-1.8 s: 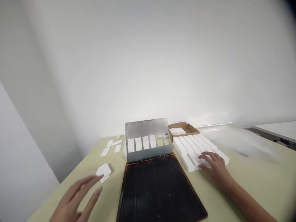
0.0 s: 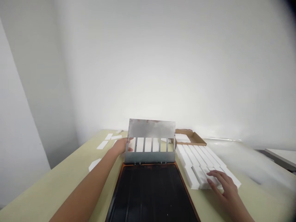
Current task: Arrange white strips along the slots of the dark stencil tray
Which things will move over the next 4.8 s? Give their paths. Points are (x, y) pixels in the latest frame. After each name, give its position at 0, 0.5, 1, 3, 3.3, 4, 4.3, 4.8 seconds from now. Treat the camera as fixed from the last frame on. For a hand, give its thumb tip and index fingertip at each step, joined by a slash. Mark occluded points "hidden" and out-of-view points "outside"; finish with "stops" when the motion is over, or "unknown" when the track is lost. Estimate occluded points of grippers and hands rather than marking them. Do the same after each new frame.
translucent plastic film sheet: (141, 146) (139, 146) (112, 117) (167, 178) (184, 192) (176, 206) (175, 203) (176, 204)
left hand: (132, 146)/(131, 142) (131, 144)/(130, 140) (116, 118)/(112, 115) (160, 163)/(181, 157) (190, 194)/(192, 173) (181, 157)/(189, 168) (180, 158)/(193, 169) (183, 163)/(190, 175)
right hand: (211, 181)/(209, 176) (211, 180)/(209, 173) (217, 138)/(214, 130) (197, 155)/(188, 154) (190, 170)/(185, 175) (206, 164)/(201, 165) (199, 159)/(198, 166) (195, 164)/(196, 169)

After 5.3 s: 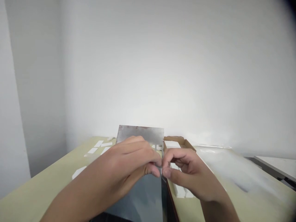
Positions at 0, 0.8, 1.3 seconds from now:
translucent plastic film sheet: (141, 200) (146, 201) (149, 201)
left hand: (150, 163)/(157, 175) (149, 164)/(165, 176) (144, 163)/(155, 177)
right hand: (161, 172)/(165, 176) (163, 172)/(165, 175) (165, 167)/(167, 175)

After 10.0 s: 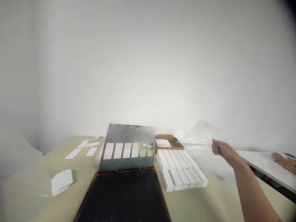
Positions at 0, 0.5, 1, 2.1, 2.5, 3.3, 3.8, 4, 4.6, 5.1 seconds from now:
translucent plastic film sheet: hidden hidden outside (119, 193) (119, 195) (119, 194) (123, 197) (120, 198) (123, 199) (123, 202)
clear backing film: (199, 133) (213, 161) (204, 157) stops
translucent film strip: hidden hidden hidden hidden hidden hidden (102, 178) (98, 185) (99, 188) (101, 189)
right hand: (207, 141)/(207, 146) (219, 164)/(222, 164) (166, 166)/(163, 161) (127, 221)/(115, 206) outside/(115, 208) outside/(97, 217) outside/(102, 219) outside/(108, 204) (119, 220)/(118, 199) (119, 221)/(119, 200)

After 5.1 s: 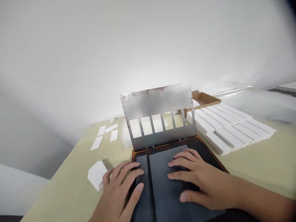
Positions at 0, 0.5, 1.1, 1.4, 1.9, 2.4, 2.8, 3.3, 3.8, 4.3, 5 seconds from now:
translucent plastic film sheet: (175, 181) (179, 185) (190, 183) (189, 182) (188, 186) (188, 185) (188, 184) (188, 184) (189, 180) (188, 180) (197, 184)
translucent film strip: (143, 187) (149, 185) stops
translucent film strip: hidden hidden (161, 199) (160, 197) (160, 194) (160, 195) (159, 194) (159, 195) (165, 188) stops
left hand: (138, 183)/(143, 170) outside/(164, 198) outside/(162, 191) outside/(161, 188) outside/(160, 193) outside/(159, 190) outside/(158, 189) outside/(159, 191) (167, 217)/(174, 196) outside/(173, 197) outside/(175, 195)
right hand: (183, 204)/(168, 179) (184, 214)/(168, 191) (183, 200)/(168, 178) (184, 201)/(167, 177) (181, 179)/(171, 166) (180, 176)/(172, 165) (181, 176)/(172, 165) (180, 176)/(172, 165) (181, 184)/(170, 160) (184, 181)/(171, 160) (182, 175)/(172, 150)

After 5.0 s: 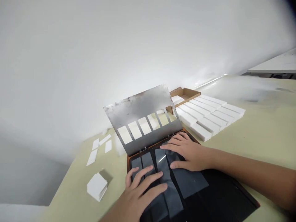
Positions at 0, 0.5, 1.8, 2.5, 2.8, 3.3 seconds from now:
translucent plastic film sheet: (185, 173) (183, 167) (184, 157) (189, 167) stops
translucent film strip: hidden hidden (174, 164) (180, 175) stops
left hand: outside/(168, 187) outside/(165, 182) (175, 190)/(179, 181) (179, 205)/(182, 179) (182, 215)/(185, 182) (179, 207)/(179, 174)
right hand: (171, 168)/(161, 148) (179, 145)/(166, 145) (186, 174)/(165, 144) (179, 147)/(166, 147) (182, 149)/(168, 144) (181, 142)/(168, 140)

